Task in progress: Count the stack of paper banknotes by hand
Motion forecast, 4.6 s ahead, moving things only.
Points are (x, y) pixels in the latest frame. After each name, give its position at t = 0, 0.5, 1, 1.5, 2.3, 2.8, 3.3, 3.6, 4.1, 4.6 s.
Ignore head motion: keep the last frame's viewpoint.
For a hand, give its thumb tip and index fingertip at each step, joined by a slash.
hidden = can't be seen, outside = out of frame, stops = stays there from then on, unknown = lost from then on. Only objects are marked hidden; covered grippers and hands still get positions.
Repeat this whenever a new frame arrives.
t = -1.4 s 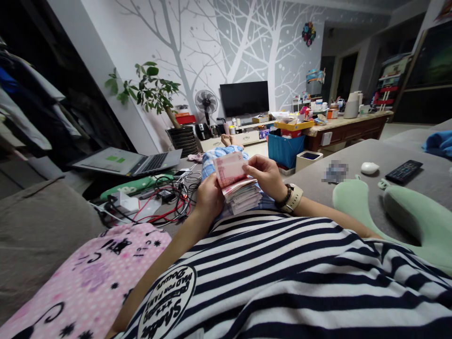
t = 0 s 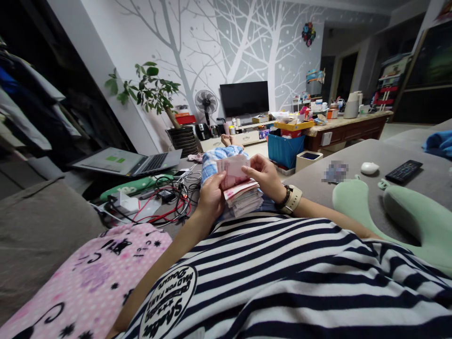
right hand: (231, 168)/(251, 170) (236, 162)/(253, 174) (233, 167)/(250, 171) (233, 166)/(250, 170) (235, 165)/(248, 171) (236, 163)/(247, 172) (238, 161)/(250, 174) (233, 164)/(251, 170) stops

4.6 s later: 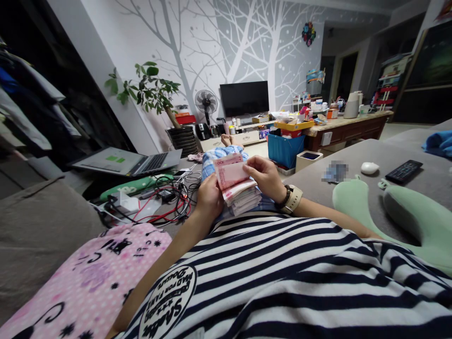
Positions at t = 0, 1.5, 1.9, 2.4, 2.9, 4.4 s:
left hand: (227, 165)/(224, 155) (231, 160)/(226, 153) (231, 164)/(225, 154) (229, 163)/(226, 160) (230, 169)/(226, 166) (224, 166)/(225, 165)

